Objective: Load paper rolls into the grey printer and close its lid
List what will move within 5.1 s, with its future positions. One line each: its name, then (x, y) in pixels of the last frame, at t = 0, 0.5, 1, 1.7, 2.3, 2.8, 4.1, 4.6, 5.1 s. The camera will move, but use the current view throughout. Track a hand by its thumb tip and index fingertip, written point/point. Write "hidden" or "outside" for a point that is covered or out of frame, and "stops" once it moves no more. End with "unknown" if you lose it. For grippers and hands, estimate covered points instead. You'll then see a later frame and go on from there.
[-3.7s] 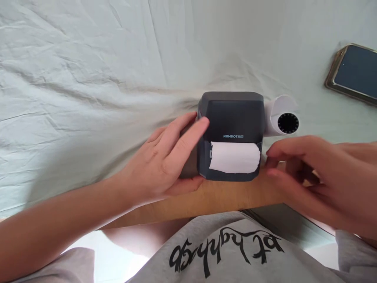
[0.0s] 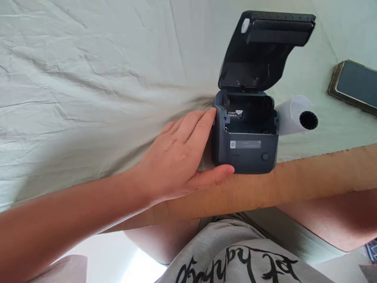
thin paper roll with wide black core: (296, 116) (296, 116) (296, 116) (292, 129) (293, 132) (295, 140) (301, 133) (297, 138) (286, 91)
white paper roll with narrow core: hidden (339, 103) (326, 96) stops
left hand: (230, 176)/(221, 113) (224, 175)/(220, 113) (226, 173)/(222, 112) (224, 184)/(227, 113) (225, 171)/(225, 107) (222, 174)/(220, 113) (221, 170)/(218, 111) (225, 169)/(214, 113) (223, 166)/(216, 112)

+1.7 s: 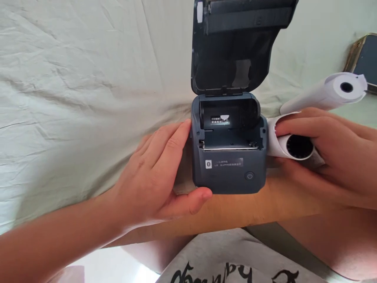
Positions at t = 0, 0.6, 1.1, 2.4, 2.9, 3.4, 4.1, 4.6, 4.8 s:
thin paper roll with wide black core: (289, 141) (291, 144) (293, 154) (303, 144) (298, 148) (268, 105) (240, 112) (230, 120) (232, 133)
left hand: (210, 203)/(209, 124) (209, 192)/(205, 118) (207, 193)/(204, 123) (206, 188)/(201, 120) (209, 189)/(199, 120) (207, 183)/(201, 119) (213, 192)/(204, 120) (211, 189)/(202, 120) (208, 188)/(197, 109)
right hand: (279, 155)/(263, 148) (265, 157)/(264, 144) (265, 161)/(266, 148) (284, 151)/(277, 121) (267, 150)/(284, 146) (264, 124)/(215, 88) (229, 116)/(245, 115) (224, 117)/(243, 120) (232, 147)/(249, 152)

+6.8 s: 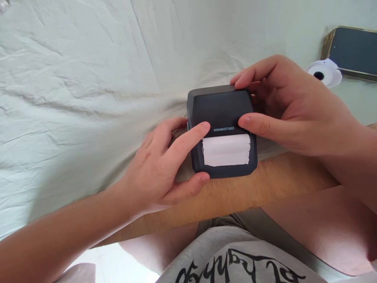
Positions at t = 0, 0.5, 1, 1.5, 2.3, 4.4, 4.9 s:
white paper roll with narrow core: (320, 75) (320, 75) (320, 75) (320, 75) (320, 75) (320, 75) (304, 92)
left hand: (204, 175)/(210, 123) (202, 172)/(208, 125) (212, 186)/(196, 117) (208, 178)/(199, 122) (212, 183)/(193, 113) (207, 181)/(192, 110) (206, 180)/(189, 110)
right hand: (228, 123)/(223, 97) (231, 119)/(221, 98) (242, 141)/(225, 104) (238, 130)/(224, 91) (232, 134)/(222, 87) (297, 76)/(326, 45) (263, 101)/(267, 80)

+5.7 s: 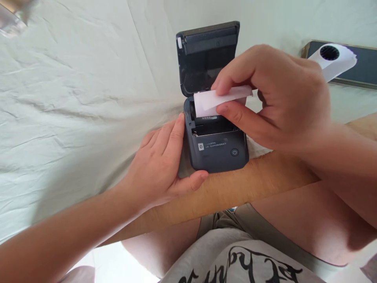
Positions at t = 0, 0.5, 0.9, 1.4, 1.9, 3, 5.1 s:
white paper roll with narrow core: (221, 100) (212, 116) (209, 128) hidden hidden hidden (216, 126)
left hand: (204, 178)/(188, 114) (207, 179)/(189, 112) (211, 173)/(215, 142) (208, 172)/(212, 147) (205, 176)/(203, 123) (207, 177)/(194, 115) (137, 232)/(114, 223)
right hand: (214, 96)/(210, 103) (210, 107)/(222, 120) (219, 142)/(232, 138) (246, 85)/(239, 67) (217, 121)/(208, 92) (226, 125)/(216, 80) (229, 91)/(235, 79)

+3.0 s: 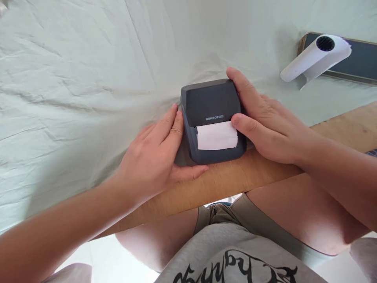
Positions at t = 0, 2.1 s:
left hand: (205, 168)/(191, 107) (135, 214)/(111, 211)
right hand: (224, 116)/(213, 72) (227, 80)/(232, 68)

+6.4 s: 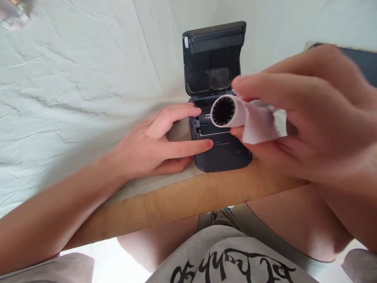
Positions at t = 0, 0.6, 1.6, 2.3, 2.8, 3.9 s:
thin paper roll with wide black core: (239, 115) (221, 116) hidden hidden hidden hidden
left hand: (185, 152)/(200, 150) (185, 150)/(200, 146) (183, 154)/(212, 151) (182, 152)/(204, 131) (183, 152)/(200, 113) (208, 178)/(198, 114)
right hand: (230, 98)/(205, 112) (227, 110)/(224, 119) (269, 128)/(237, 103) (258, 131)/(224, 120) (258, 135)/(222, 116) (246, 140)/(227, 107)

